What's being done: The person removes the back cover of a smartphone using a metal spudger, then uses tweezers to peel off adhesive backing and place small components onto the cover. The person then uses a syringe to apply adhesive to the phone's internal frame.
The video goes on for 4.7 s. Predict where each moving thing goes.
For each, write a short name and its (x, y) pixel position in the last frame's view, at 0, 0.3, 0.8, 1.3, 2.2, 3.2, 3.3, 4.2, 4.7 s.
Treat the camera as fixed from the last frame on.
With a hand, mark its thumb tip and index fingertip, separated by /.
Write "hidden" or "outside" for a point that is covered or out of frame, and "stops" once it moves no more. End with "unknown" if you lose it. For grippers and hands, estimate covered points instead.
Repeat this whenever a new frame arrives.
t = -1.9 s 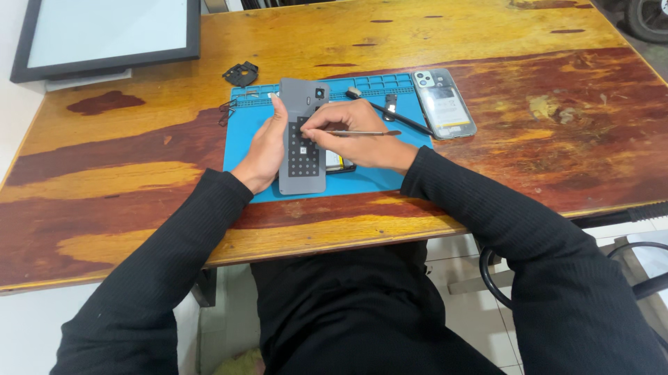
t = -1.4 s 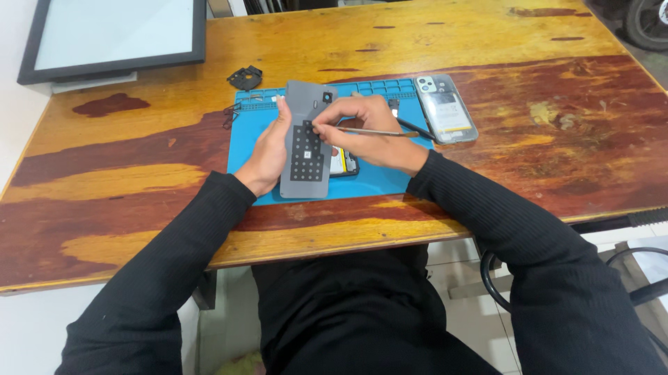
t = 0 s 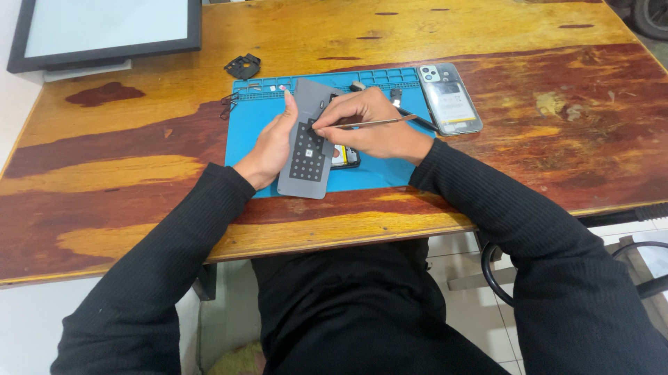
gray phone back cover: (310, 140) (310, 138) (310, 138) (308, 134) (299, 125) stops
metal spudger: (365, 123) (364, 123) (364, 123) (377, 106) (362, 127) (352, 137) stops
left hand: (287, 95)/(324, 113) (285, 95)/(324, 113) (288, 96)/(324, 114) (280, 89)/(330, 110) (265, 85)/(306, 90) (262, 82)/(321, 92) stops
right hand: (325, 135)/(316, 130) (324, 134)/(314, 129) (323, 134)/(315, 130) (331, 112)/(325, 109) (326, 136)/(317, 129) (312, 144)/(309, 141) stops

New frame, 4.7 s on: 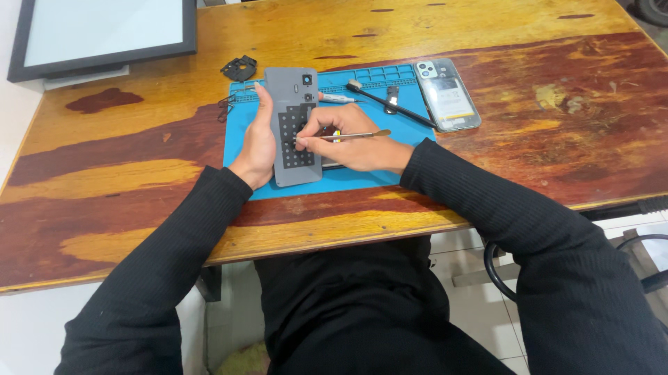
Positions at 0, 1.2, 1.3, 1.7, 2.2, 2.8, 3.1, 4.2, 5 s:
metal spudger: (343, 136) (343, 136) (343, 136) (343, 136) (341, 134) (342, 133) (343, 133) (346, 130) (356, 120)
right hand: (304, 145)/(305, 145) (303, 144)/(303, 145) (304, 145)/(302, 145) (305, 145)/(303, 146) (302, 140)/(301, 143) (305, 137)/(304, 139) (305, 139)/(303, 140) (307, 135)/(309, 139) (318, 121)/(324, 124)

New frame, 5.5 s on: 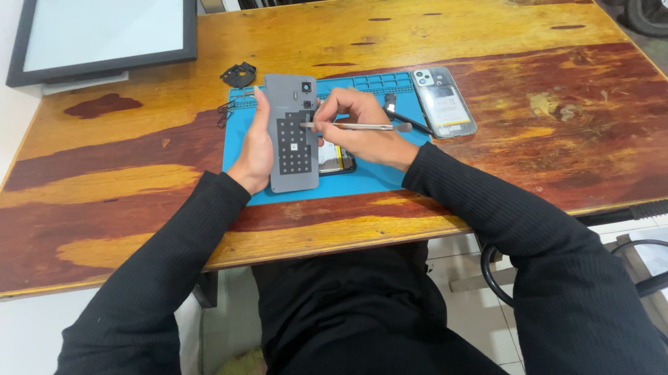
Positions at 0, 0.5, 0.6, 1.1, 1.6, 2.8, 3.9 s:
gray phone back cover: (292, 133) (288, 121) (287, 116) (288, 117) (290, 120) (286, 127) (288, 129)
metal spudger: (355, 126) (354, 132) (356, 134) (358, 125) (353, 128) (380, 103) hidden
black cleaning brush: (392, 115) (392, 115) (392, 115) (392, 115) (392, 115) (392, 115) (336, 135)
left hand: (255, 88)/(316, 103) (271, 91)/(303, 98) (274, 93)/(303, 95) (272, 92)/(303, 98) (275, 96)/(305, 102) (242, 86)/(301, 94) (243, 85)/(308, 95)
right hand: (318, 127)/(325, 125) (316, 142)/(310, 135) (317, 145)/(311, 140) (319, 134)/(313, 131) (315, 142)/(311, 141) (379, 110)/(384, 108) (321, 137)/(330, 130)

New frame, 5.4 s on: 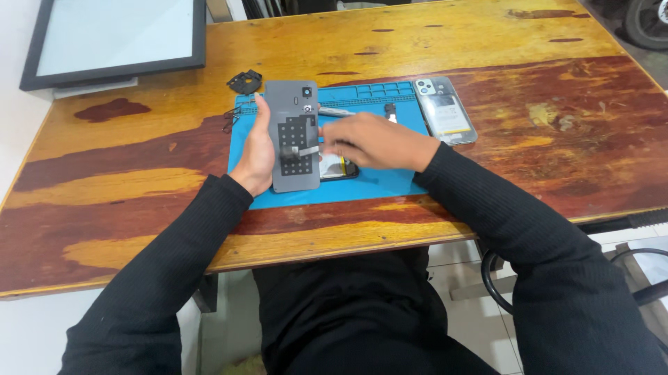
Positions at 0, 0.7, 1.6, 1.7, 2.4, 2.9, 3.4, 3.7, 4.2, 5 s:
gray phone back cover: (293, 136) (296, 139) (294, 137) (293, 136) (306, 138) (308, 138) (315, 145) stops
metal spudger: hidden (363, 101) (364, 89) (370, 107) (353, 133) (369, 146) (369, 150) (368, 157) (368, 154) (363, 155)
black cleaning brush: (340, 147) (380, 111) (374, 127) stops
left hand: (255, 93)/(314, 107) (258, 95)/(316, 105) (257, 91)/(316, 104) (264, 93)/(314, 104) (294, 110)/(308, 131) (306, 122)/(318, 137) (313, 134)/(328, 142) (314, 152)/(323, 146) stops
right hand: (325, 154)/(329, 148) (369, 114)/(378, 114) (351, 91)/(359, 89) (345, 101)/(354, 100) (333, 138)/(315, 135) (332, 159)/(320, 153) (335, 169)/(322, 156) (339, 173)/(329, 167) (330, 170)/(324, 167) (324, 171)/(318, 168)

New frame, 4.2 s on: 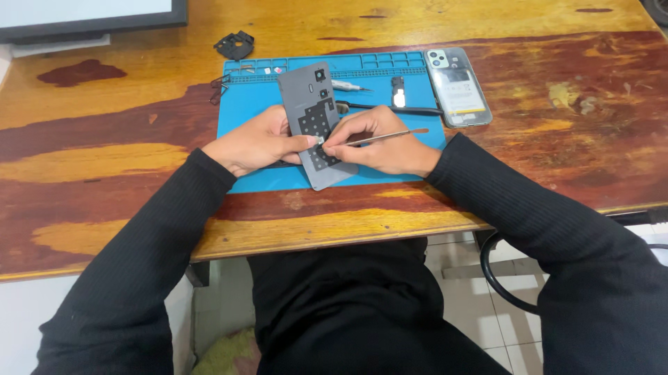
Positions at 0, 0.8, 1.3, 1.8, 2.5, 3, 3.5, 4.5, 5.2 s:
metal spudger: (376, 139) (371, 139) (370, 139) (372, 139) (374, 134) (375, 140) (375, 143) (381, 130) (387, 125)
right hand: (334, 154)/(327, 150) (327, 155)/(321, 151) (326, 158)/(319, 154) (332, 158)/(324, 154) (334, 155)/(326, 151) (335, 159)/(325, 153) (339, 161)/(328, 155) (340, 151)/(332, 147) (350, 147)/(344, 144)

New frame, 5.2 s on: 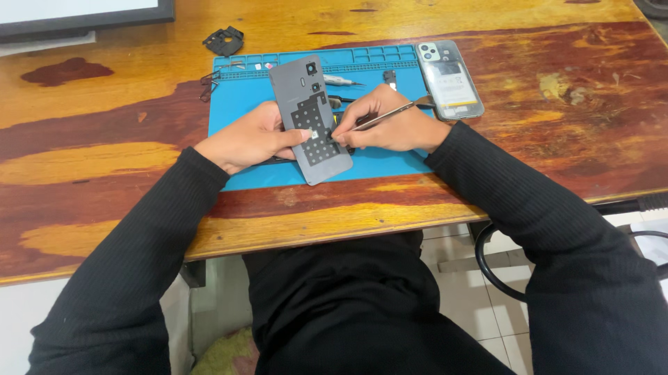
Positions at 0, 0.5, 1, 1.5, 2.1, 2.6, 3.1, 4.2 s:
metal spudger: (380, 118) (385, 111) (378, 115) (362, 128) (361, 128) (362, 125) (377, 117) (376, 119)
right hand: (344, 141)/(337, 138) (350, 130)/(343, 129) (337, 135)/(333, 133) (321, 148)/(312, 141) (320, 150)/(312, 146) (323, 146)/(315, 139) (334, 137)/(329, 132) (333, 142)/(326, 140)

